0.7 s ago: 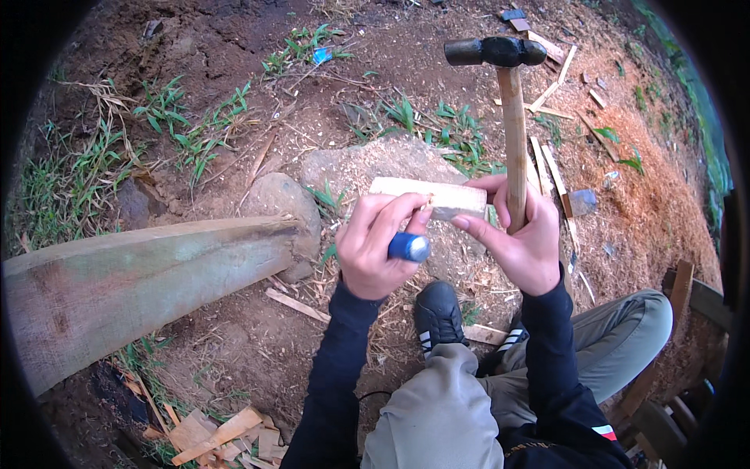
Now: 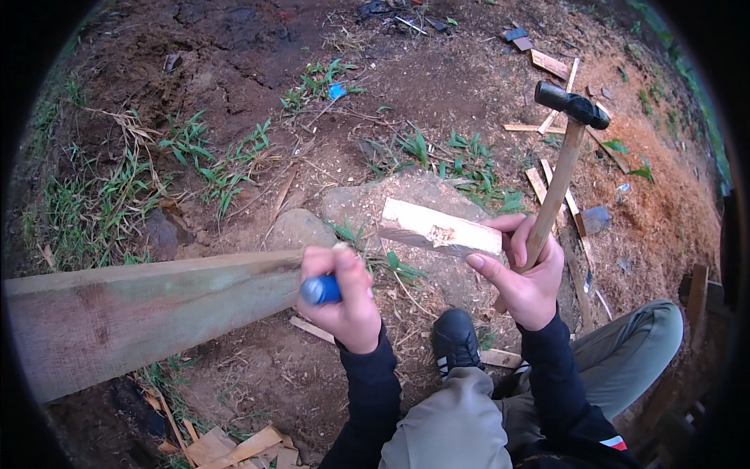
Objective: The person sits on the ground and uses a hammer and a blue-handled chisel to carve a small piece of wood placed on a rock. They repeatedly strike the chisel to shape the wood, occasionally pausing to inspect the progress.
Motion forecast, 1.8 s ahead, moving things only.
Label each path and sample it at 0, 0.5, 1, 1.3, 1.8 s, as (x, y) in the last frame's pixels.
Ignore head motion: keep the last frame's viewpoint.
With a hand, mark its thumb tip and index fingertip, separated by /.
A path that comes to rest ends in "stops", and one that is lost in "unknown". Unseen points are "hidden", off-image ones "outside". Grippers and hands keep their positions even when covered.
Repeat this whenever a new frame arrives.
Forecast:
wooden-handled hammer: (562, 168) (548, 172) (459, 209) (458, 214) (447, 206)
blue-handled chisel: (321, 290) (320, 305) (338, 252) (336, 253) (346, 244)
left hand: (339, 252)/(344, 261) (242, 312)/(275, 294) (305, 237)/(318, 241) (307, 236)/(322, 241) (312, 236)/(340, 237)
right hand: (475, 259)/(517, 258) (475, 247)/(513, 247) (445, 246)/(453, 234) (440, 253)/(448, 239) (439, 240)/(451, 236)

